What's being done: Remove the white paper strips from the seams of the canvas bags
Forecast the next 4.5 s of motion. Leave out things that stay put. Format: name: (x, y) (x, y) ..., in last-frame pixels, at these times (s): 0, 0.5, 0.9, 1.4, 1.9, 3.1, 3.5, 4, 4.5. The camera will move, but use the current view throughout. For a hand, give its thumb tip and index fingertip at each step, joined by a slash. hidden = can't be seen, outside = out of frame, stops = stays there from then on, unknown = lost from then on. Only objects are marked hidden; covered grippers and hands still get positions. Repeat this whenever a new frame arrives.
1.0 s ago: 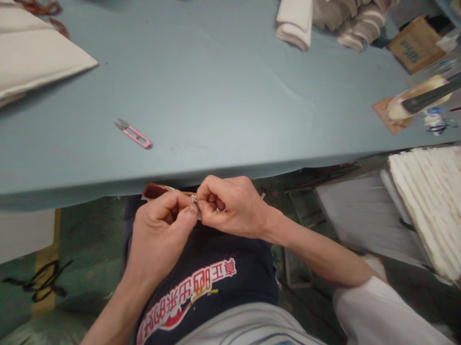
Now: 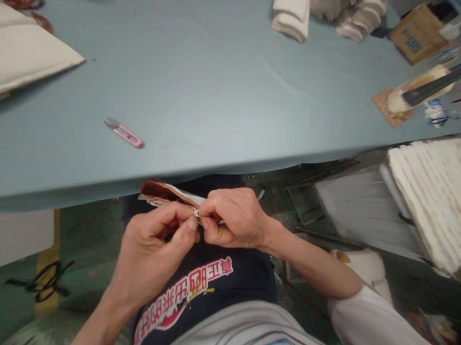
cream canvas piece with brown lining: (183, 198) (185, 206) (179, 205) (173, 214) (152, 236) (156, 232) (172, 224) (175, 222) (184, 228)
left hand: (196, 219)/(200, 237) (185, 230)/(191, 230) (189, 228)/(196, 234) (174, 209)/(188, 217) (131, 209)/(142, 233) (146, 217)/(156, 226) (167, 218)/(177, 229) (183, 219)/(190, 233) (188, 220)/(185, 228)
right hand: (204, 213)/(205, 225) (210, 225)/(207, 234) (201, 220)/(199, 232) (189, 205)/(163, 197) (157, 207)/(155, 215) (165, 202)/(166, 215) (184, 210)/(184, 219) (194, 218)/(195, 223) (186, 219)/(191, 219)

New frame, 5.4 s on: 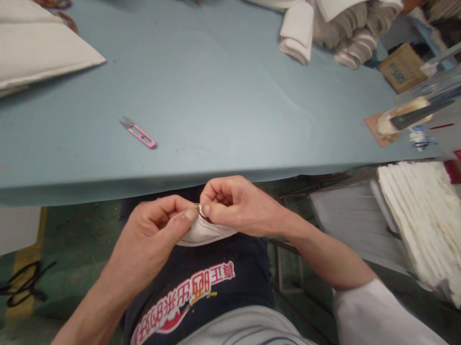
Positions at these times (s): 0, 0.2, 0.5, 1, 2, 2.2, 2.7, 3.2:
cream canvas piece with brown lining: (199, 226) (199, 226) (193, 218) (190, 217) (192, 218) (190, 220) (190, 229) (194, 238)
left hand: (199, 215)/(194, 229) (200, 212)/(197, 228) (188, 198)/(185, 220) (187, 197)/(187, 216) (181, 202)/(185, 214) (182, 207)/(184, 220) (183, 209)/(183, 229) (196, 217)/(191, 230)
right hand: (200, 217)/(205, 216) (198, 215)/(204, 214) (195, 208)/(199, 208) (195, 196)/(199, 202) (192, 202)/(194, 210) (190, 203)/(195, 211) (189, 201)/(192, 206) (194, 218)/(200, 220)

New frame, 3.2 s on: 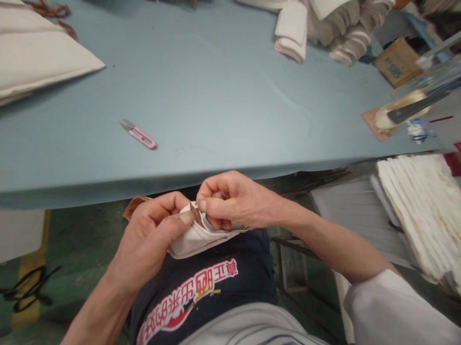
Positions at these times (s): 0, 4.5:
left hand: (197, 212)/(193, 225) (202, 93)/(203, 85)
right hand: (195, 213)/(201, 215) (288, 126)/(286, 135)

